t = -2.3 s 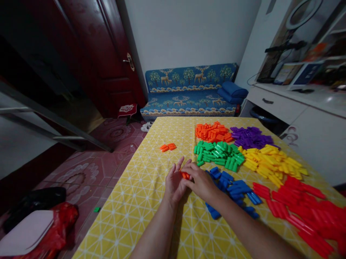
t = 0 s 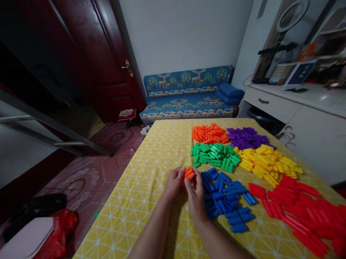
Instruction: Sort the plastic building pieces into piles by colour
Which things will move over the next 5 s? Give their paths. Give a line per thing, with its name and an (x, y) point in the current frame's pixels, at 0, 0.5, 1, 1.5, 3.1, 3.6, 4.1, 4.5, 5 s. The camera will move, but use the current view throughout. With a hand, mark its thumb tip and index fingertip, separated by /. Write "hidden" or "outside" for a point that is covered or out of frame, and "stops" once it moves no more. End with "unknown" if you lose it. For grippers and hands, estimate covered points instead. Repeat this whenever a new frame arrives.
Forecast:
left hand: (185, 167)/(187, 175) (188, 174)/(188, 179) (188, 178)/(188, 178) (186, 180)/(186, 178) (187, 177)/(192, 177) (188, 178)/(193, 178) stops
right hand: (188, 177)/(192, 168) (195, 177)/(189, 173) (191, 178)/(193, 168) (188, 179)/(189, 169) (195, 179)/(194, 171) stops

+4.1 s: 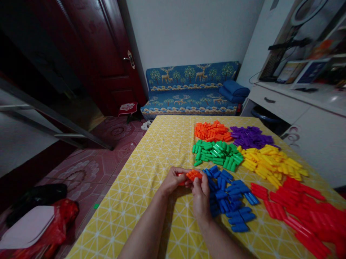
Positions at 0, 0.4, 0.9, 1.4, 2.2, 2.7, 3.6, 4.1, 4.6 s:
joined orange building pieces: (193, 176) (192, 176) (192, 176) (191, 177) (185, 166) (189, 173) hidden hidden hidden
pile of blue building pieces: (229, 195) (229, 195) (229, 195) (229, 195) (229, 195) (229, 195) (229, 195) (229, 195) (219, 192)
left hand: (191, 176)/(196, 176) (190, 177)/(195, 176) (191, 177)/(195, 177) (193, 177)/(195, 176) (179, 163)/(180, 155) (185, 166)/(185, 177) (182, 160)/(189, 162) (187, 162)/(190, 163) (192, 168)/(192, 167)
right hand: (197, 178)/(196, 170) (198, 177)/(197, 170) (199, 177)/(197, 171) (193, 175)/(193, 172) (191, 177)/(189, 167) (188, 172)/(191, 161) (206, 131)/(209, 131) (231, 157)/(234, 150) (233, 198)/(235, 181)

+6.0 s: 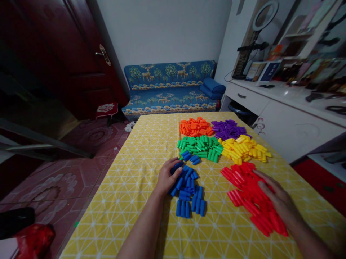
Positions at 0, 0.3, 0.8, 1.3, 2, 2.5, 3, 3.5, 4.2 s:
pile of blue building pieces: (187, 187) (186, 186) (178, 198) (179, 199) (175, 200) (175, 200) (175, 200) (172, 204) (172, 205)
pile of red building pieces: hidden (218, 193) (191, 188) (189, 184) (181, 176) (181, 176) (181, 176) (181, 193) (184, 193)
pile of yellow building pieces: (243, 149) (243, 149) (243, 149) (243, 149) (238, 150) (237, 154) (211, 173) (194, 174) (196, 178)
left hand: (181, 168)/(182, 161) (181, 167)/(182, 162) (163, 159)/(169, 156) (160, 158)/(166, 158) (157, 157)/(164, 159) (159, 157)/(166, 159) (166, 159)/(168, 155) (157, 157)/(162, 153) (153, 157)/(160, 154)

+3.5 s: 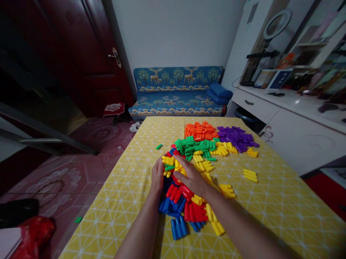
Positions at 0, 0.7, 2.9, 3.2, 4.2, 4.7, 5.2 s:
pile of blue building pieces: (175, 208) (175, 210) (173, 230) (174, 230) (169, 223) (169, 221) (167, 227)
pile of red building pieces: (185, 198) (187, 198) (173, 211) (174, 210) (162, 195) stops
pile of yellow building pieces: (201, 180) (201, 184) (183, 191) (187, 193) (176, 177) (176, 176) (172, 182)
left hand: (162, 159)/(167, 155) (158, 159)/(165, 156) (153, 156)/(160, 155) (155, 156)/(162, 155) stops
right hand: (174, 172)/(173, 156) (224, 169)/(220, 162) (194, 202)/(194, 172) (215, 242)/(218, 200) (188, 166)/(193, 154) (189, 164)/(192, 155) (184, 169)/(184, 156)

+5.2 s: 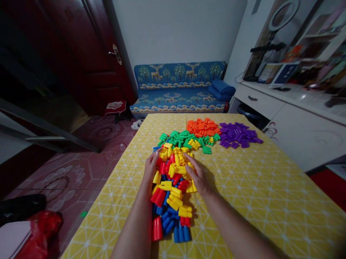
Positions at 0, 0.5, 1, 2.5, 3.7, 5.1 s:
pile of blue building pieces: (170, 219) (164, 201) stops
pile of yellow building pieces: (175, 176) (178, 173) (178, 173) (178, 173) (178, 173) (176, 185)
pile of purple building pieces: (238, 135) (231, 133) (233, 137) (226, 153) (226, 153) (208, 172)
right hand: (187, 163)/(187, 151) (230, 122)/(231, 120) (230, 133)/(231, 129) (231, 123)/(231, 124) (233, 129)/(232, 128) (213, 179)/(214, 154)

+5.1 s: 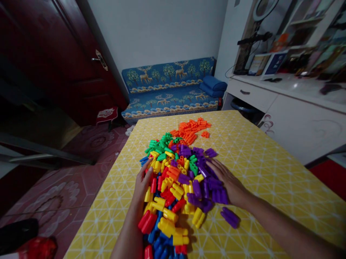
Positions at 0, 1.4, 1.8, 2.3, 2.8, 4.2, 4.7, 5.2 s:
pile of yellow building pieces: (170, 201) (164, 186) (164, 186) (164, 186) (164, 186) (164, 186) (171, 211) (168, 214)
pile of purple building pieces: (205, 180) (195, 178) (195, 178) (195, 178) (195, 178) (195, 178) (199, 184) (199, 188)
pile of orange building pieces: (191, 130) (193, 128) (195, 131) (194, 135) (195, 138) (185, 159) (177, 156) (171, 155)
pile of green building pieces: (161, 146) (161, 146) (161, 146) (161, 146) (161, 146) (161, 146) (161, 146) (153, 139)
left hand: (153, 167)/(152, 159) (189, 136)/(186, 127) (194, 133)/(191, 136) (192, 134)/(191, 130) (189, 131)/(188, 124) (134, 161)/(137, 157) (153, 150)/(157, 146) (166, 144)/(167, 137)
right hand: (210, 190)/(209, 162) (197, 134)/(196, 127) (198, 130)/(198, 136) (193, 131)/(193, 125) (190, 122)/(193, 118) (213, 146)/(208, 143) (193, 152)/(191, 144) unknown

